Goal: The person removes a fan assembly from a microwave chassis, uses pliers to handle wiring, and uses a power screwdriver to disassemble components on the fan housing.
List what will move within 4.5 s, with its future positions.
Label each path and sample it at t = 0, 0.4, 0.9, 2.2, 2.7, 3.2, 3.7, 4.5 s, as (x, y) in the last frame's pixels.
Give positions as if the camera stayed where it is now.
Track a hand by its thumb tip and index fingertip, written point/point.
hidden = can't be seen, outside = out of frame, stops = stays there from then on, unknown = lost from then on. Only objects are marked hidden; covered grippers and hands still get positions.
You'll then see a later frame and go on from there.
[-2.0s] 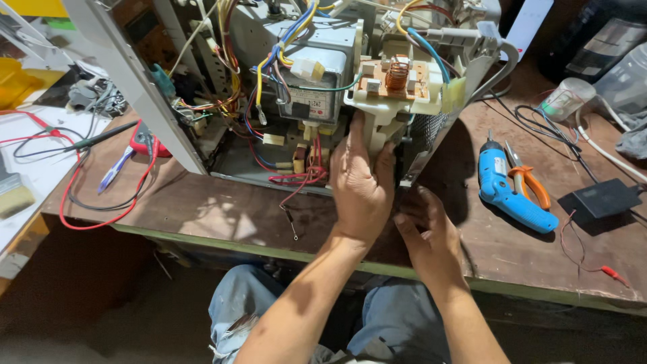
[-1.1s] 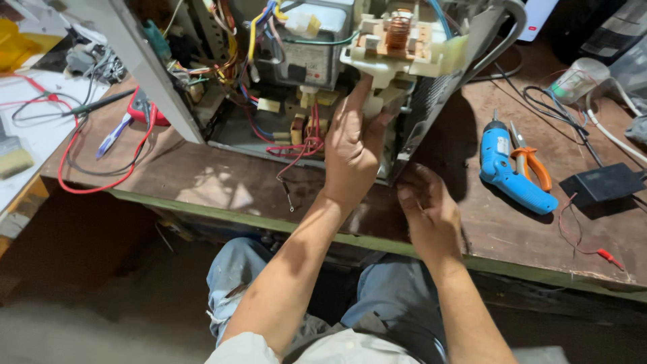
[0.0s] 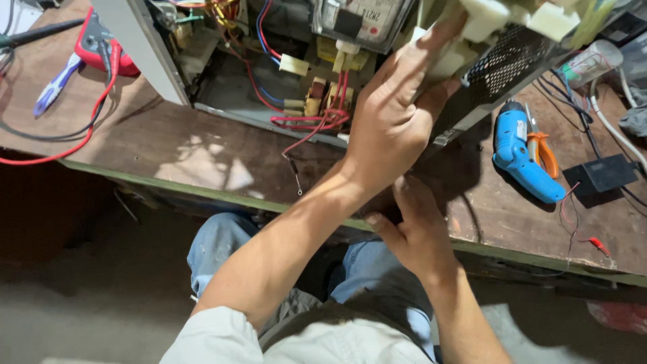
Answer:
cream plastic fan assembly: (480, 30) (492, 28) outside (388, 124) (413, 183) (454, 229) (454, 219) (298, 131)
left hand: (451, 83)/(454, 24) (459, 83)/(468, 20) (438, 89)/(452, 18) (340, 175)/(317, 134) (369, 238)/(343, 198) (406, 303)/(425, 282) (368, 319)/(414, 288) (234, 195)/(212, 149)
right hand: (370, 215)/(384, 177) (374, 225)/(394, 175) (371, 235)/(387, 179) (382, 222)/(390, 184) (396, 202)/(398, 167) (389, 196)/(383, 162) (426, 209)/(407, 173) (434, 230)/(417, 168)

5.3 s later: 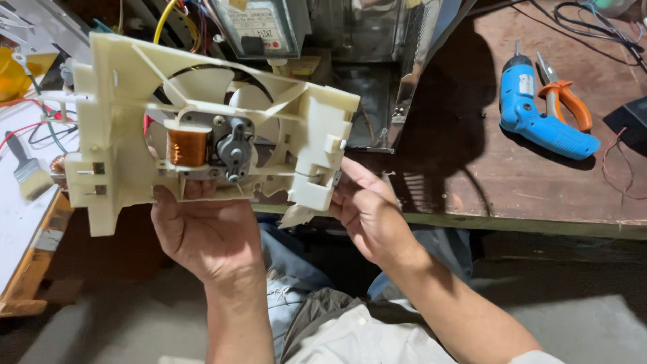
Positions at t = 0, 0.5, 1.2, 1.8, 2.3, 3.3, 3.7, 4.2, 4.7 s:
cream plastic fan assembly: (207, 136) (217, 147) (513, 161) (569, 111) (501, 118) (530, 112) (496, 115) (461, 123) (461, 119)
orange-handled pliers: (558, 93) (558, 93) (558, 93) (558, 93) (558, 93) (574, 94) (623, 52) (521, 149) (504, 137)
left hand: (161, 196)/(162, 161) (159, 202)/(156, 151) (521, 216)/(557, 166) (560, 99)/(560, 73) (454, 121)/(438, 116) (453, 193)/(469, 174) (424, 206)/(454, 196) (419, 206)/(439, 190) (418, 206)/(439, 193)
right hand: (339, 203)/(320, 152) (341, 198)/(320, 182) (491, 190)/(493, 152) (543, 147)/(504, 121) (516, 135)/(475, 140) (586, 115)/(579, 104) (623, 66)/(628, 91) (523, 181)/(571, 173) (511, 173)/(541, 166)

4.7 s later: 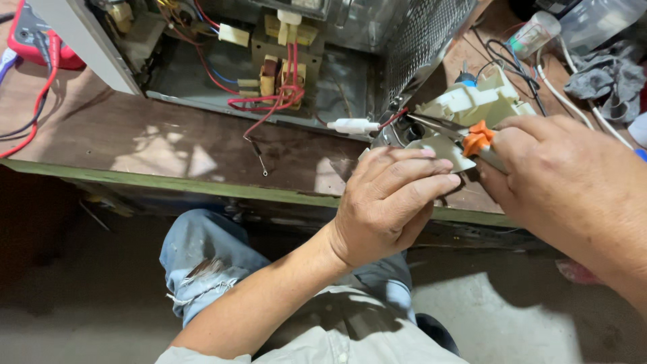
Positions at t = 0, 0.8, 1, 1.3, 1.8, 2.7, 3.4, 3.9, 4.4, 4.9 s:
cream plastic fan assembly: (460, 116) (463, 121) (462, 117) (447, 127) stops
orange-handled pliers: (477, 139) (479, 146) (483, 145) (484, 121) (533, 158) (288, 154) (311, 139) (269, 146) (224, 139) (227, 141)
white fuse holder with red wire: (354, 125) (366, 114) (365, 119) (341, 129) (309, 143) (263, 136) (282, 149) (291, 155) (288, 154) (276, 153)
left hand: (430, 191)/(454, 180) (428, 164)/(399, 154) (429, 167)/(404, 145) (378, 124)/(384, 114) (272, 151)/(289, 121) (207, 123)/(216, 132) (242, 130)/(243, 117) (262, 147)/(239, 168) (259, 145)/(243, 168) (245, 137)/(233, 162)
right hand: (485, 169)/(511, 165) (467, 182)/(485, 166) (474, 176)/(496, 163) (483, 145)/(496, 127) (528, 166)/(513, 154) (292, 169)/(285, 155) (329, 167)/(330, 162) (330, 176)/(329, 181) (306, 153)/(303, 159) (311, 185)/(295, 160)

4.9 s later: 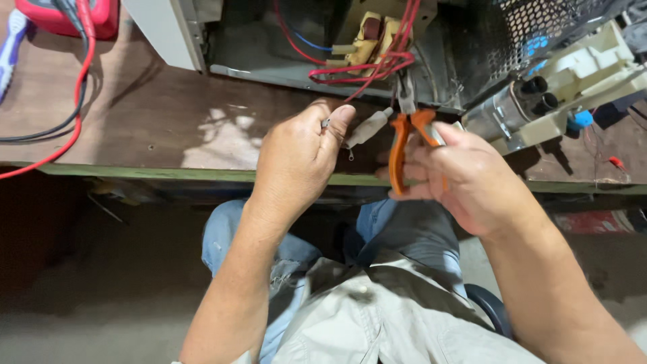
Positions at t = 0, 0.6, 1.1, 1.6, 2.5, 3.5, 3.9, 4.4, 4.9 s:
orange-handled pliers: (412, 123) (424, 92) (425, 94) (439, 106) (566, 180) (551, 142) stops
white fuse holder with red wire: (368, 128) (369, 125) (372, 122) (367, 120) (423, 132) stops
white wire with metal terminal: (435, 74) (435, 74) (435, 74) (435, 74) (435, 74) (438, 55) (412, 75) (399, 84) (446, 80)
left hand: (351, 112)/(327, 142) (344, 104)/(326, 136) (346, 98)/(331, 132) (341, 100)/(330, 132) (520, 200)/(506, 176) (463, 100)/(475, 88) (423, 116)/(435, 103) (407, 113)/(415, 104) (418, 124)/(439, 97)
right hand: (424, 164)/(392, 135) (430, 101)/(409, 102) (425, 104)/(404, 130) (436, 128)/(415, 141) (574, 193)/(568, 186) (551, 152)/(561, 142) stops

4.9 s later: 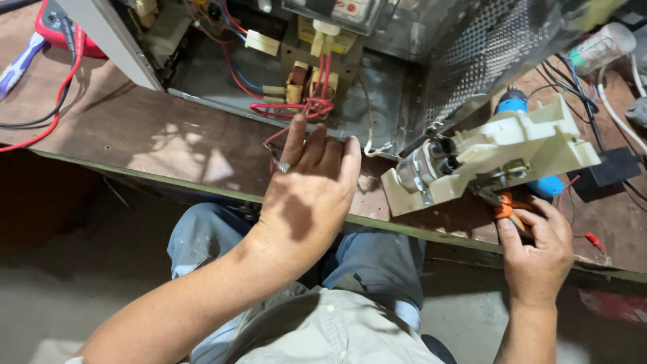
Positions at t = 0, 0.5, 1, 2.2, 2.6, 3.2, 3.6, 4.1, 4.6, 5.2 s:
orange-handled pliers: (506, 207) (531, 215) (528, 226) (532, 219) stops
blue power screwdriver: (523, 147) (523, 147) (523, 147) (534, 158) outside (420, 323) (335, 291) (343, 279) (345, 266) (348, 259)
left hand: (330, 166)/(348, 144) (417, 222)/(398, 156) (442, 222)/(414, 159) (422, 261)/(415, 218) (432, 322)/(438, 296) outside/(384, 330) (314, 333)/(304, 289) (337, 344)/(326, 328) (341, 322)/(329, 302) (336, 309)/(326, 282)
right hand: (506, 219)/(515, 211) (508, 222)/(513, 212) (510, 224)/(513, 215) (520, 172)/(517, 152) outside outside/(425, 317) (379, 299)/(361, 271) (385, 282)/(368, 258) (389, 268)/(373, 245) (394, 261)/(378, 238)

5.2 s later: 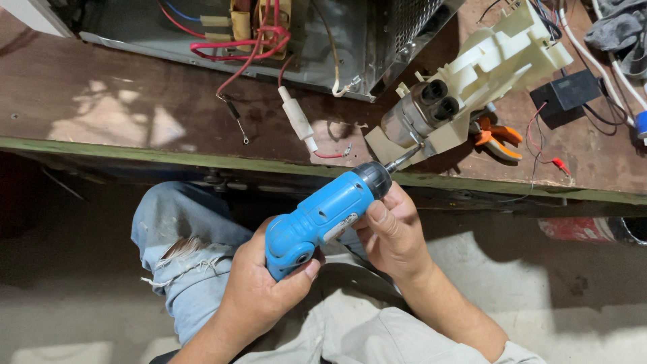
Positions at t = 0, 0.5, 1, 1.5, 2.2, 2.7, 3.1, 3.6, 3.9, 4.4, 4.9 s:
blue power screwdriver: (323, 212) (320, 210) (336, 209) (336, 218) (341, 222) (355, 232) (352, 230) (350, 229) (354, 232) (359, 236) (358, 237)
left hand: (316, 264)/(303, 239) (306, 259)/(297, 216) (328, 260)/(315, 233) (329, 263)/(316, 239) (351, 295)/(291, 272) (372, 306)/(335, 246) (367, 305)/(328, 245) (366, 304)/(328, 245) (368, 305)/(335, 245) (370, 301)/(332, 242) (367, 304)/(333, 240)
right hand: (371, 205)/(353, 186) (368, 231)/(354, 219) (516, 104)/(468, 50) (522, 93)/(464, 53) (528, 95)/(463, 56) (538, 100)/(465, 58) (539, 97)/(465, 57) (539, 96)/(466, 56) (533, 99)/(474, 56) (474, 109)/(441, 81) (466, 117)/(437, 85)

